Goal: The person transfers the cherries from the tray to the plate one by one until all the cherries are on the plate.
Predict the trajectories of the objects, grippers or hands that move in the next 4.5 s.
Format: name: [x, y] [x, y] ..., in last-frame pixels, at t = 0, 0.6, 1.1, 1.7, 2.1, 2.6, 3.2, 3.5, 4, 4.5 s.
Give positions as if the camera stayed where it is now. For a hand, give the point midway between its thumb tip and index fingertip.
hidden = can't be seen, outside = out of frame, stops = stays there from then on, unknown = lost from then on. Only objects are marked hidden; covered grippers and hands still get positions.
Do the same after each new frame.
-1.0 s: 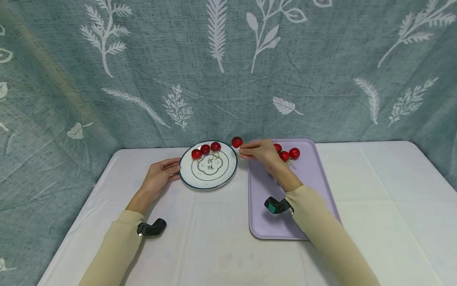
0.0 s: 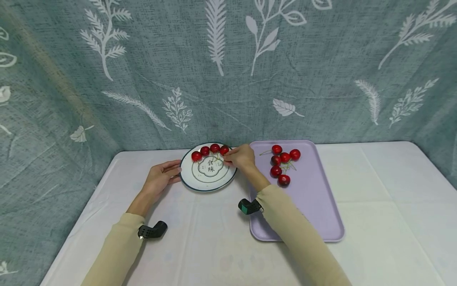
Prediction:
right hand: [217, 157] [214, 158] [213, 156] [210, 158] [219, 149] [235, 150] [274, 150] [285, 159] [282, 164] [284, 157]

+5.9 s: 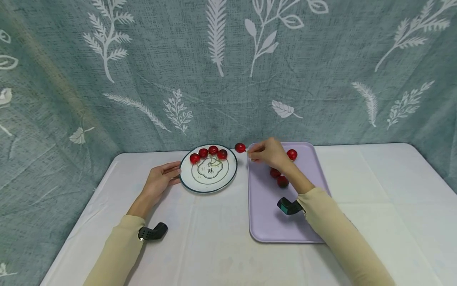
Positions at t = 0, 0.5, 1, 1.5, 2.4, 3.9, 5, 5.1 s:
red cherry: [240, 148] [212, 162] [198, 169] [192, 167] stops
right hand: [239, 154] [214, 165] [199, 173] [193, 171] [198, 164] [229, 148] [279, 160] [281, 161]

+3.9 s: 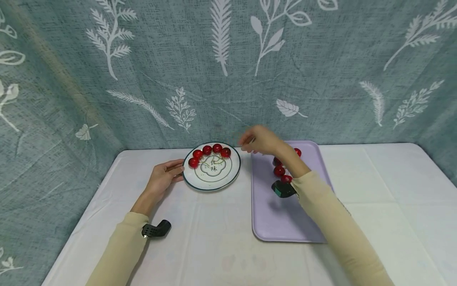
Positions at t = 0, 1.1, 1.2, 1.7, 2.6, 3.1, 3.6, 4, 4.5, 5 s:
red cherry: [276, 162] [276, 162] [276, 162] [277, 162] [273, 154] [246, 156] [221, 167] [211, 166] [202, 170] [192, 172]
right hand: [232, 147] [282, 161] [284, 162] [282, 164] [276, 147] [250, 150] [225, 158] [215, 159] [206, 164] [199, 169]

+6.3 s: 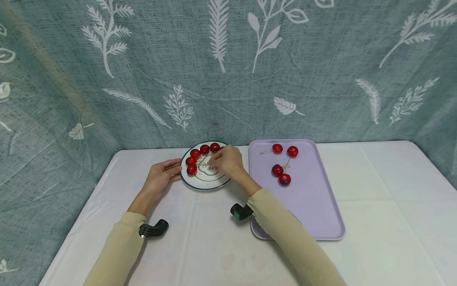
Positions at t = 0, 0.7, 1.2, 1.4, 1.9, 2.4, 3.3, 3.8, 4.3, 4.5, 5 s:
red cherry: [277, 170] [277, 170] [277, 170] [277, 170] [277, 170] [278, 170] [274, 161] [260, 158] [235, 162] [231, 165] [218, 175]
right hand: [201, 163] [228, 153] [254, 152] [264, 153] [280, 162] [280, 165] [275, 157] [261, 151] [237, 153] [232, 155] [219, 164]

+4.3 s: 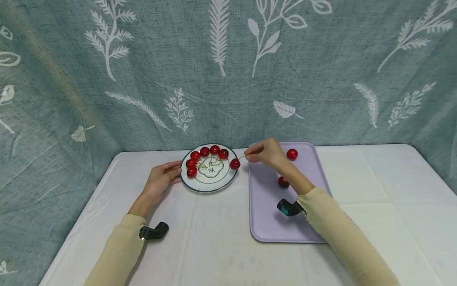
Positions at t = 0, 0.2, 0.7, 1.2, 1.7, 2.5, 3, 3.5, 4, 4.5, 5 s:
red cherry: [235, 164] [231, 167] [218, 177] [204, 180] [198, 178] [201, 178] [203, 180] stops
right hand: [237, 156] [232, 157] [219, 166] [208, 171] [202, 170] [201, 168] [201, 168] [205, 166] [220, 158] [233, 153] [258, 153]

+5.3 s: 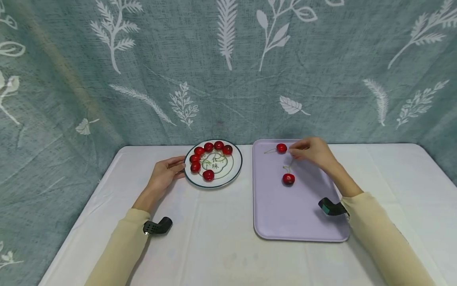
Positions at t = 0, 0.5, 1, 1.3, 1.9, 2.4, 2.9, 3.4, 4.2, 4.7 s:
red cherry: [288, 179] [288, 179] [288, 179] [288, 179] [291, 180] [294, 179] [278, 174] [253, 168] [229, 172] [221, 176]
right hand: [279, 150] [283, 160] [279, 163] [276, 166] [276, 170] [278, 168] [269, 160] [249, 156] [226, 161] [218, 164]

